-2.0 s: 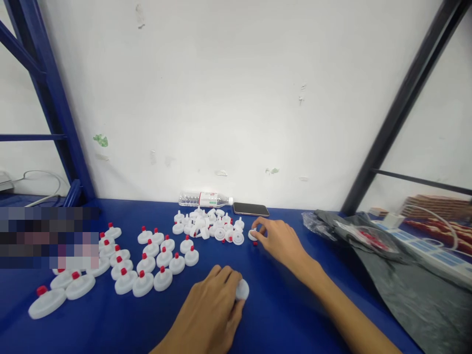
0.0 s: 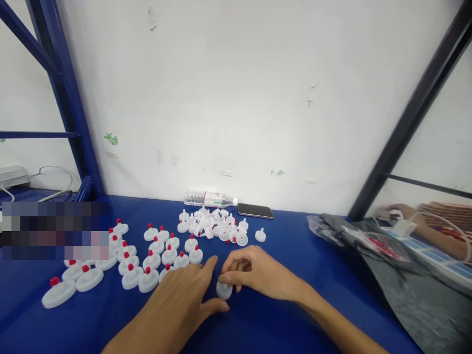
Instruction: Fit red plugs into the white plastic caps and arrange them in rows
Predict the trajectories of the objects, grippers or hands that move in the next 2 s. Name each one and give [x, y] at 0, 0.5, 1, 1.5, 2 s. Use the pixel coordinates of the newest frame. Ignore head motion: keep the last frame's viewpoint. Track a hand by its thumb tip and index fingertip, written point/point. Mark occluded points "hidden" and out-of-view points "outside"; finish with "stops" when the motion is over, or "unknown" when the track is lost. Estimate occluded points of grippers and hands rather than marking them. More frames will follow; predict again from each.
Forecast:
white plastic cap: [224, 289] [193, 251] [187, 230] [181, 229] hidden
left hand: [215, 296]/[216, 273] [110, 222]/[107, 226] [104, 224]/[110, 232] [90, 225]/[98, 234] [89, 230]/[99, 236]
right hand: [220, 281]/[222, 283] [190, 241]/[195, 248] [182, 222]/[187, 237] [185, 225]/[187, 237] [161, 265]/[171, 262]

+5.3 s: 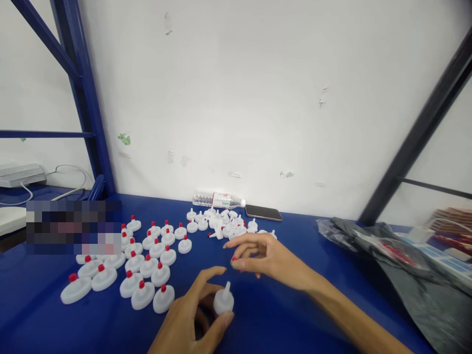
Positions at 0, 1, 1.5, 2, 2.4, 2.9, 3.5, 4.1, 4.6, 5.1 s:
white plastic cap: [223, 301] [180, 269] stops
white plastic cap: hidden hidden [223, 233] [219, 261] [213, 301] [218, 300] stops
small red plug: [234, 260] [181, 259] stops
small red plug: hidden hidden [206, 236] [206, 236] [212, 247] [223, 267] [221, 279] stops
right hand: [234, 267]/[227, 255] [176, 272]/[176, 252] [219, 241]/[218, 229] [222, 256]/[221, 266] [216, 232]/[210, 236] [222, 268]/[223, 270] [221, 283]/[220, 285] [224, 280]/[222, 282] [221, 287]/[220, 286] [217, 289]/[220, 291]

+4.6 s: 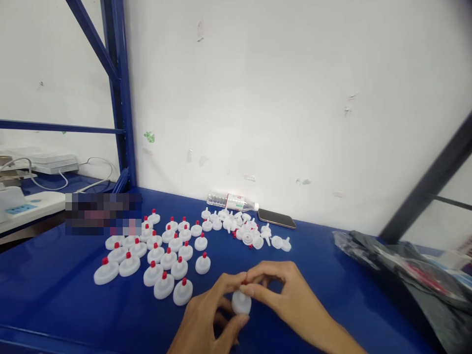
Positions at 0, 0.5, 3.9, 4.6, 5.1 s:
white plastic cap: [241, 302] [241, 300] [194, 261] stops
white plastic cap: hidden hidden [240, 300] [225, 241] [212, 247]
small red plug: [244, 282] [242, 283] [195, 251] stops
small red plug: hidden hidden [250, 276] [226, 232] [213, 238]
left hand: [244, 315]/[246, 279] [241, 312]/[246, 274] [246, 308]/[239, 269] unknown
right hand: [242, 287]/[239, 286] [237, 289]/[239, 291] [250, 277]/[245, 275] [224, 238]/[222, 235] [243, 235]/[245, 227]

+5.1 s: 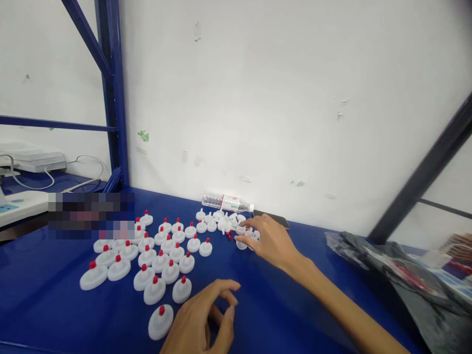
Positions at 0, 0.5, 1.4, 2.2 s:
white plastic cap: [242, 242] [239, 258] [231, 304] hidden
right hand: [237, 236]/[240, 228] [236, 265]/[234, 253] [261, 243]/[253, 242] [246, 249]/[246, 250]

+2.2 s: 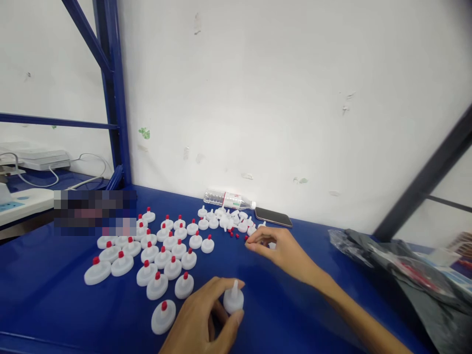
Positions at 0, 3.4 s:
small red plug: [247, 239] [229, 262]
right hand: [248, 246]/[247, 247] [240, 275]/[240, 276]

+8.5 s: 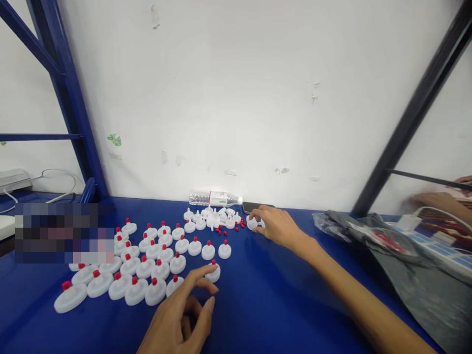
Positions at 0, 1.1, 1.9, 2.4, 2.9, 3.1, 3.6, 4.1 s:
white plastic cap: [252, 224] hidden hidden [216, 299] [215, 301] [223, 282] [232, 245] [232, 246]
small red plug: hidden [242, 224] [226, 236] [214, 288] [217, 285] [226, 264] [234, 237] [234, 237]
right hand: [256, 228]/[250, 221] [244, 224]/[241, 224] [229, 239]/[224, 232] [214, 295]/[204, 288] [215, 298]/[206, 292] [224, 269]/[216, 265] [230, 239]/[227, 230] [253, 221]/[249, 217]

